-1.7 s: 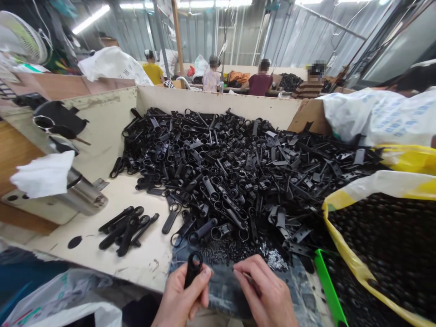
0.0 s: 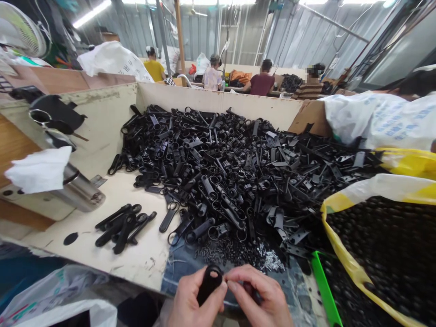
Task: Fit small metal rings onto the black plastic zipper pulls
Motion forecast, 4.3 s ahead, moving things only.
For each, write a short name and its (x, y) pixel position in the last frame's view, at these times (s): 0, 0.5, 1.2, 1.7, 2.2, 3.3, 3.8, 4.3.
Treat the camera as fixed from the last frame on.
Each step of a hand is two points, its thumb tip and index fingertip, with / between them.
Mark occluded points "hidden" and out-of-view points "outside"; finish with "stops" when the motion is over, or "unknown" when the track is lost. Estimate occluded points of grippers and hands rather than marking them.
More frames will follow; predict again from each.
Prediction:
black plastic zipper pull with ring end: (209, 284) (182, 292) (189, 283) (206, 290) (212, 276) (222, 284) (218, 278) (217, 275)
small metal ring: (225, 281) hidden hidden (223, 292) (231, 285) hidden hidden hidden
left hand: (228, 277)/(221, 297) (200, 284)/(197, 293) (207, 273)/(205, 282) (218, 289)/(214, 302) (230, 272)/(226, 289) (228, 298)/(221, 270) (223, 287)/(216, 270) (222, 280)/(220, 272)
right hand: (231, 279)/(225, 284) (238, 278)/(230, 281) (228, 263)/(225, 270) (231, 285)/(229, 297) (237, 287)/(231, 288) (237, 282)/(231, 284) (233, 295)/(221, 279) (237, 291)/(223, 280)

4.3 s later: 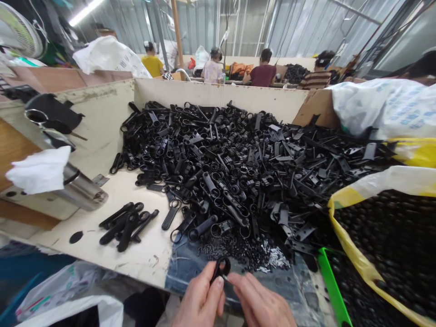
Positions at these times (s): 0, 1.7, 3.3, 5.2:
black plastic zipper pull with ring end: (220, 272) (227, 262) (218, 261) (235, 301)
flat black plastic clip piece: hidden (259, 235) (226, 273) hidden
left hand: (225, 278)/(223, 269) (244, 260)/(233, 247) (218, 258)/(220, 244) unknown
right hand: (241, 289)/(226, 278) (263, 244)/(258, 249) (236, 277)/(234, 284) (230, 315)/(226, 310)

